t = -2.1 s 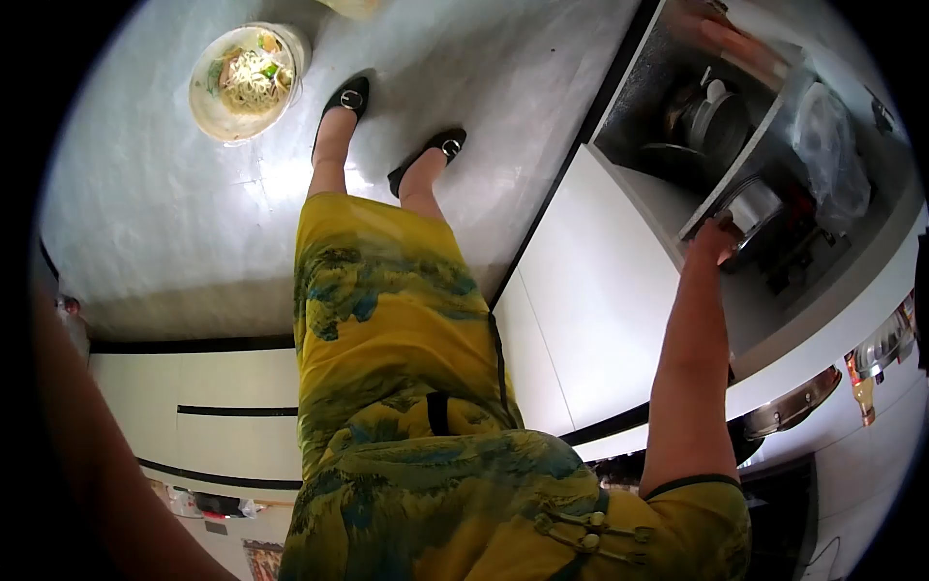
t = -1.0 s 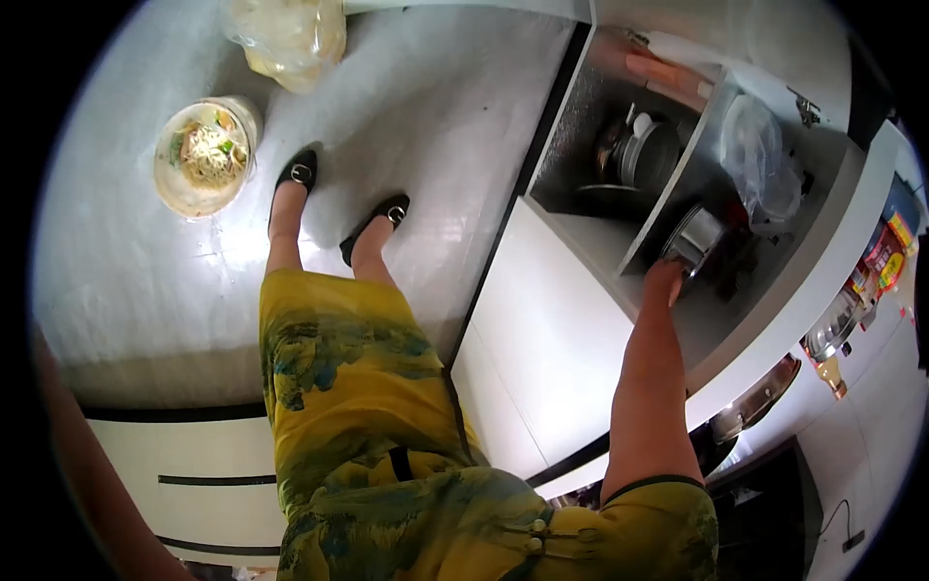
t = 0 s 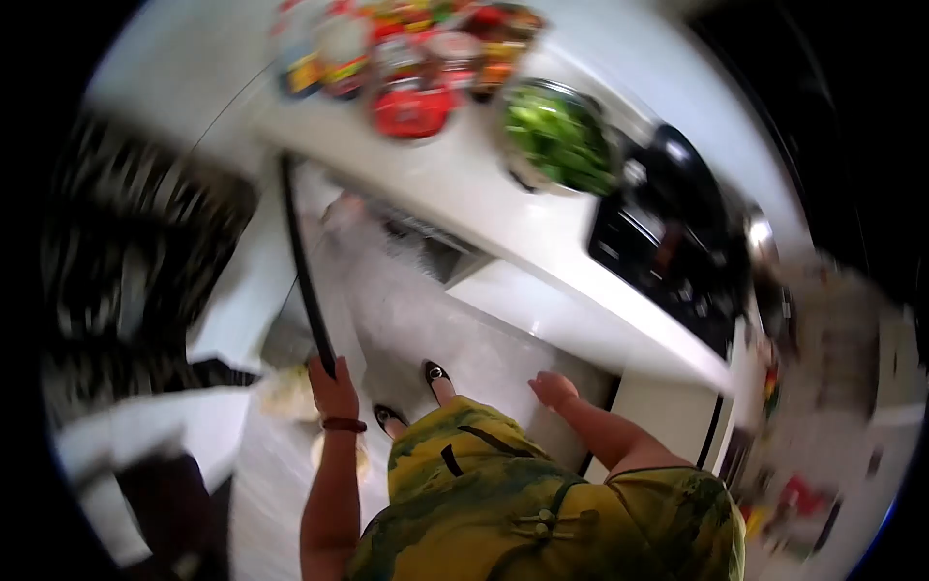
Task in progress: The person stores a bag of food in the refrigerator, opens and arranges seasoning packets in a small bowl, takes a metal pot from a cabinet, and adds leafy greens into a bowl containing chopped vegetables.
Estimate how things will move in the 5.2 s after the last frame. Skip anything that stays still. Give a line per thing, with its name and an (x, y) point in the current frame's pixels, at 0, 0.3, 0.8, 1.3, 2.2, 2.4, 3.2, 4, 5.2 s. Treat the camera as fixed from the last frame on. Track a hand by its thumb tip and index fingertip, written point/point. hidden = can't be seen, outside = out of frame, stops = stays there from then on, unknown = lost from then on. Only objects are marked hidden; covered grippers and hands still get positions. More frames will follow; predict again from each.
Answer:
white cabinet door with black edge: (311, 276) (342, 251) (389, 253) (429, 249) (330, 206) stops
left hand: (339, 358)/(327, 357) (392, 292)/(403, 301) (412, 240)/(436, 253) (448, 219)/(460, 235) (434, 261)/(437, 268) (470, 302)/(468, 311) (589, 403)/(587, 401) (555, 381)/(547, 382) (633, 424)/(627, 429)
right hand: (527, 389)/(536, 388) (584, 430)/(581, 434) (598, 466)/(591, 472) (557, 506)/(550, 509) (545, 539)/(540, 539) (561, 550)/(556, 550) (595, 546)/(591, 546) (760, 401)/(755, 398) (774, 339)/(769, 338)

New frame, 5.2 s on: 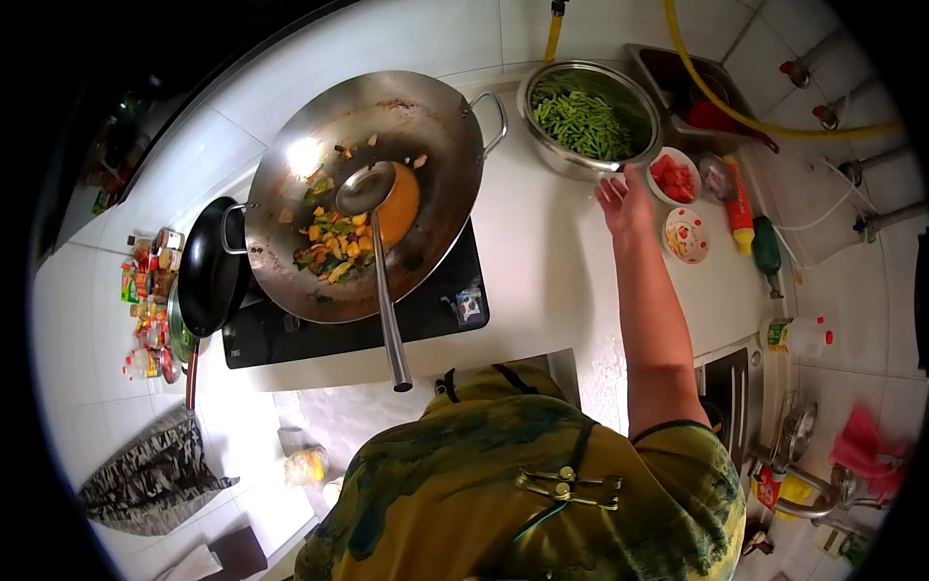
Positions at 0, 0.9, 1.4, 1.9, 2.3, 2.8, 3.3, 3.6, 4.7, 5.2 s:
steel bowl of chopped green beans: (588, 121) (559, 385) (348, 507) (274, 501) (273, 489) (277, 493) (229, 505) (208, 489) (186, 449) (172, 440)
large bunch of leafy greens: (184, 326) (184, 326) (184, 326) (184, 326) (184, 326) (184, 326) (184, 326) (184, 326) (181, 322) (194, 285)
left hand: (360, 457)/(363, 461) (367, 478)/(368, 479) (289, 525)/(297, 523) (243, 535)/(240, 533) (241, 524)/(238, 522) (269, 524)/(274, 517) (244, 537)/(245, 525) (222, 521)/(222, 514) (199, 480)/(199, 479) (185, 471)/(186, 473)
right hand: (629, 171)/(622, 173) (612, 446)/(626, 420) (433, 526)/(426, 499) (333, 492)/(314, 470) (331, 478)/(314, 452) (303, 478)/(287, 466) (220, 481)/(227, 466) (158, 441)/(159, 427) (182, 336)/(180, 300) (198, 296)/(198, 269)

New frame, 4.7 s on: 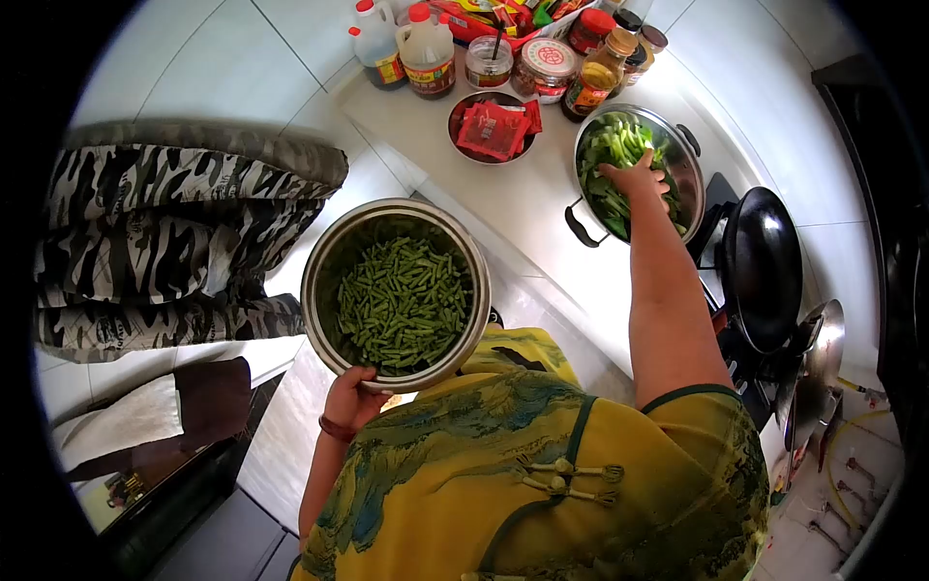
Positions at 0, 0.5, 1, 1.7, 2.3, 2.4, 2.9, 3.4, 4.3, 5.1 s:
steel bowl of chopped green beans: (396, 296) (435, 284) (475, 281) (483, 274) (485, 267) (485, 265) (484, 268) (484, 272) (493, 263) (496, 257)
large bunch of leafy greens: (624, 163) (654, 154) (678, 150) (735, 140) (760, 136) (763, 138) (720, 144) (631, 163) (509, 283) (509, 283)
left hand: (367, 371)/(371, 370) (398, 367)/(400, 372) (421, 359)/(429, 357) (421, 332)/(430, 331) (425, 322)/(432, 324) (424, 322)/(430, 323) (427, 322)/(429, 326) (437, 322)/(438, 326) (440, 318)/(444, 319) (436, 315)/(430, 320)
right hand: (600, 170)/(656, 153) (651, 173)/(675, 158) (672, 160)/(687, 152) (727, 122)/(742, 114) (764, 118)/(779, 111) (763, 118)/(778, 112) (717, 127)/(736, 116) (611, 186)/(609, 156) (563, 206)/(557, 188) (597, 174)/(632, 164)

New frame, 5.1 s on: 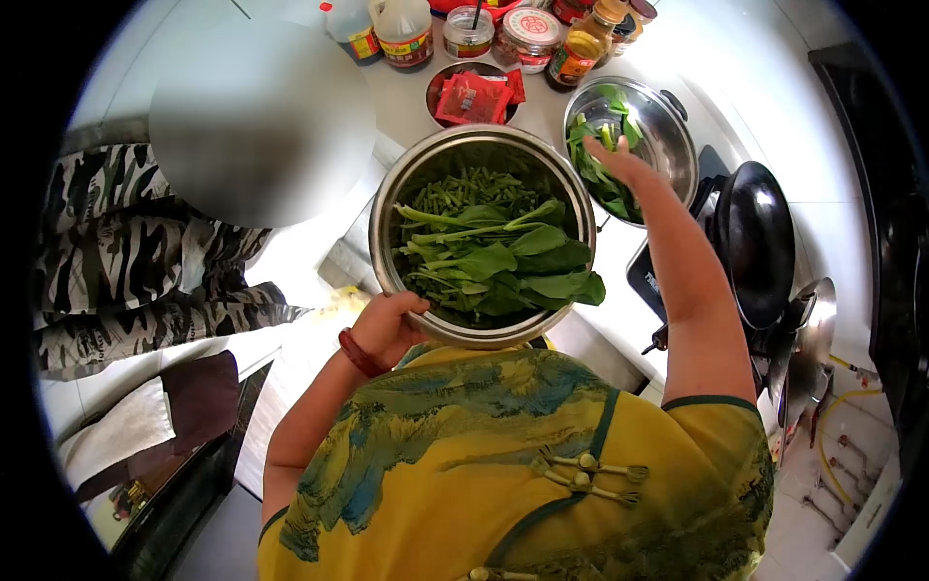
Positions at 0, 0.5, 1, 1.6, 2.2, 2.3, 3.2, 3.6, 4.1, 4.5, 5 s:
steel bowl of chopped green beans: (482, 235) (481, 235) (482, 236) (475, 241) (483, 237) (483, 236) (486, 231) (485, 231) (489, 232) (494, 231) (470, 256)
small bunch of leafy greens: (605, 167) (618, 159) (672, 161) (675, 149) (503, 202) stops
single green leaf: (614, 99) (614, 99) (614, 99) (614, 99) (614, 99) (614, 99) (598, 110) (605, 66) (537, 264) stops
left hand: (420, 299)/(414, 305) (419, 296)/(416, 306) (425, 293)/(424, 298) (426, 295)/(425, 303) (425, 297)/(429, 301) (424, 299)/(423, 304) (424, 297)/(423, 301) (424, 296)/(422, 302) (427, 294)/(426, 301) (432, 294)/(437, 293) (422, 328)/(425, 334)
right hand: (587, 146)/(623, 136) (622, 166)/(629, 141) (665, 164)/(660, 127) (666, 163)/(653, 108) (535, 178)/(529, 143) (590, 123)/(592, 116) (610, 118)/(613, 112) (601, 87)/(597, 66) (637, 151)/(632, 143) (631, 138)/(625, 130) (545, 138)/(534, 140)

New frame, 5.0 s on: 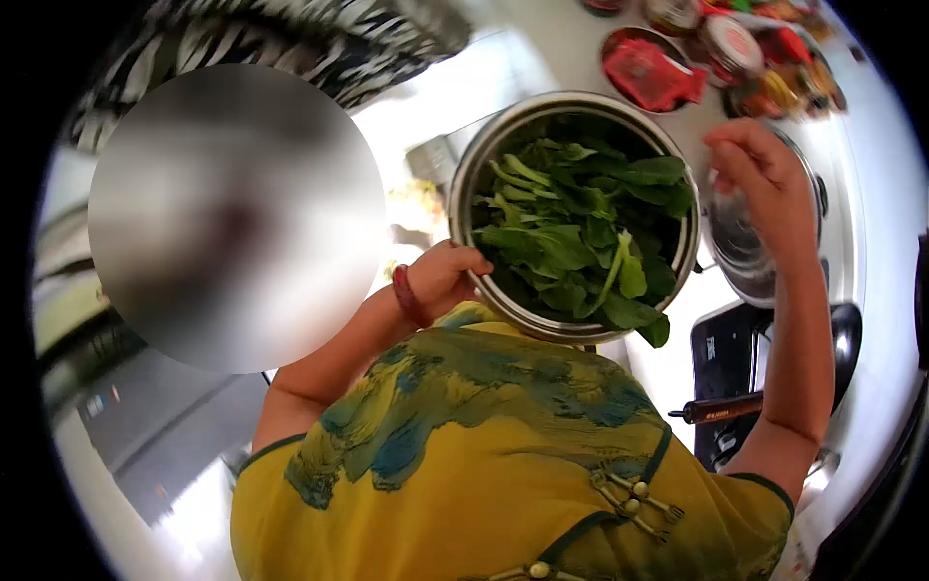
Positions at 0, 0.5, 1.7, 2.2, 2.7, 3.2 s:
steel bowl of chopped green beans: (573, 216) (389, 324) (319, 479) (319, 465) (306, 468) (315, 525)
left hand: (484, 260)/(484, 267) (365, 389)/(374, 386) (347, 485)/(349, 483) (348, 473)/(350, 467) (334, 477)/(335, 471) (337, 530)/(338, 529)
right hand: (722, 149)/(708, 144) (374, 290)/(385, 271) (316, 216)/(314, 209) (292, 278)/(296, 275) (295, 314)/(299, 309) (303, 363)/(306, 357)

